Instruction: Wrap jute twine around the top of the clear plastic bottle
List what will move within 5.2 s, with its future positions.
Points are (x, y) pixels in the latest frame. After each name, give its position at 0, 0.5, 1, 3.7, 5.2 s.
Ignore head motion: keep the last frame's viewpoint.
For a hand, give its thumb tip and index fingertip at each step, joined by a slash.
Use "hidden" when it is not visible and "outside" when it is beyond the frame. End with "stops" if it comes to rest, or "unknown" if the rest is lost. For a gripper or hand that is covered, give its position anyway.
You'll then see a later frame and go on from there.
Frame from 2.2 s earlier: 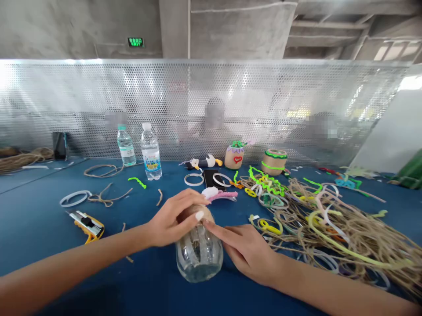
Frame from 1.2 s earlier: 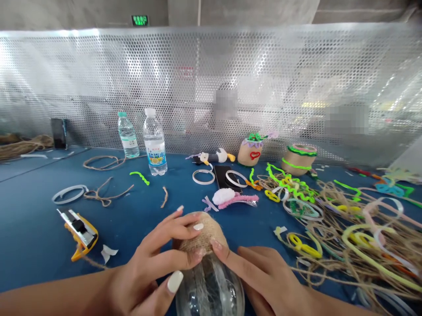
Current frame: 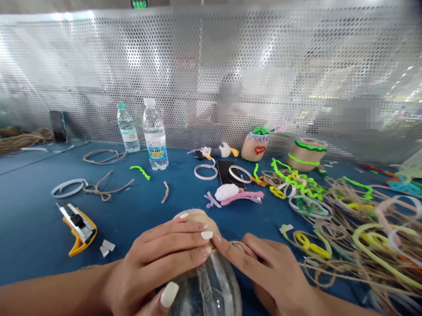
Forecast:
clear plastic bottle partly wrapped in twine: (204, 268) (198, 273) (197, 279) (236, 284) (227, 266)
long strand of jute twine: (243, 250) (295, 273) (297, 280) (373, 308) (271, 272)
left hand: (175, 302)/(211, 255) (174, 296)/(203, 257) outside/(205, 252) (239, 314)/outside (230, 257)/(222, 215)
right hand: (244, 263)/(216, 235) (229, 279)/(205, 242) outside/(205, 238) (289, 305)/(243, 276) (264, 271)/(244, 242)

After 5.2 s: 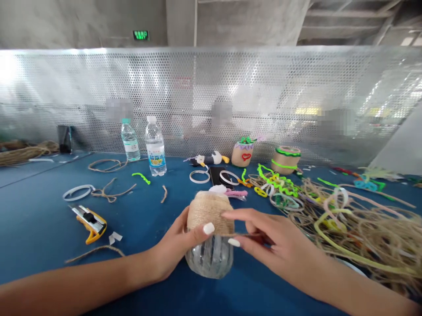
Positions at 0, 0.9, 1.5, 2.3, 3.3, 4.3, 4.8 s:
clear plastic bottle partly wrapped in twine: (210, 234) (205, 231) (203, 232) (204, 239) (208, 243) (210, 252) (211, 255)
left hand: (211, 223)/(210, 204) (204, 224)/(205, 204) (201, 224)/(202, 202) (211, 242)/(208, 209) (218, 258)/(206, 199) unknown
right hand: (234, 233)/(223, 218) (218, 230)/(203, 214) (215, 242)/(210, 225) (218, 243)/(212, 239) (220, 255)/(217, 252) unknown

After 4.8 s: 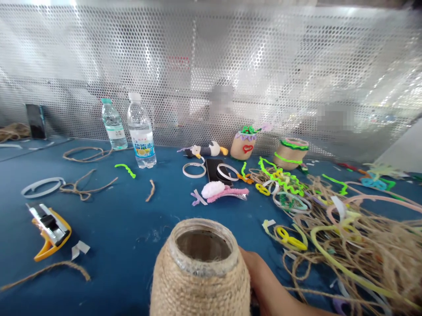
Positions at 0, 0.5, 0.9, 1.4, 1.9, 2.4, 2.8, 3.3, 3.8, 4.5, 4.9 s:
clear plastic bottle partly wrapped in twine: (201, 284) (212, 265) (202, 255) (202, 256) (199, 256) (197, 258) (203, 258) (205, 264) (202, 267) (198, 267) (196, 270)
right hand: outside/(191, 261) (220, 287)/(206, 226) (217, 260)/(201, 231) (224, 270)/(210, 246) (222, 277)/(209, 235) (222, 275)/(212, 252) (220, 286)/(197, 229) (225, 300)/(206, 231) outside/(199, 234) (221, 290)/(203, 239) (226, 298)/(206, 224)

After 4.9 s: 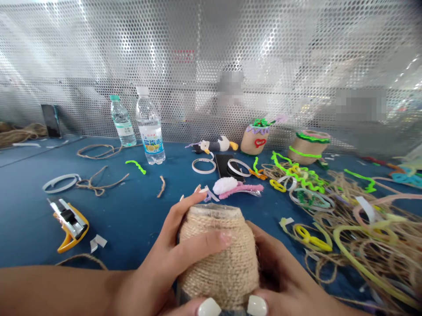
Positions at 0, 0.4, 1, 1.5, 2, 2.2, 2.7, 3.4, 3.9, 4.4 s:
clear plastic bottle partly wrapped in twine: (218, 272) (222, 274) (226, 266) (223, 269) (218, 268) (218, 269) (217, 264) stops
right hand: (252, 304)/(221, 221) outside/(212, 227) outside/(216, 228) (253, 292)/(222, 219) (244, 279)/(218, 239) (250, 282)/(218, 240) (239, 259)/(229, 252) (241, 272)/(214, 229) (243, 270)/(214, 226) (239, 271)/(212, 224)

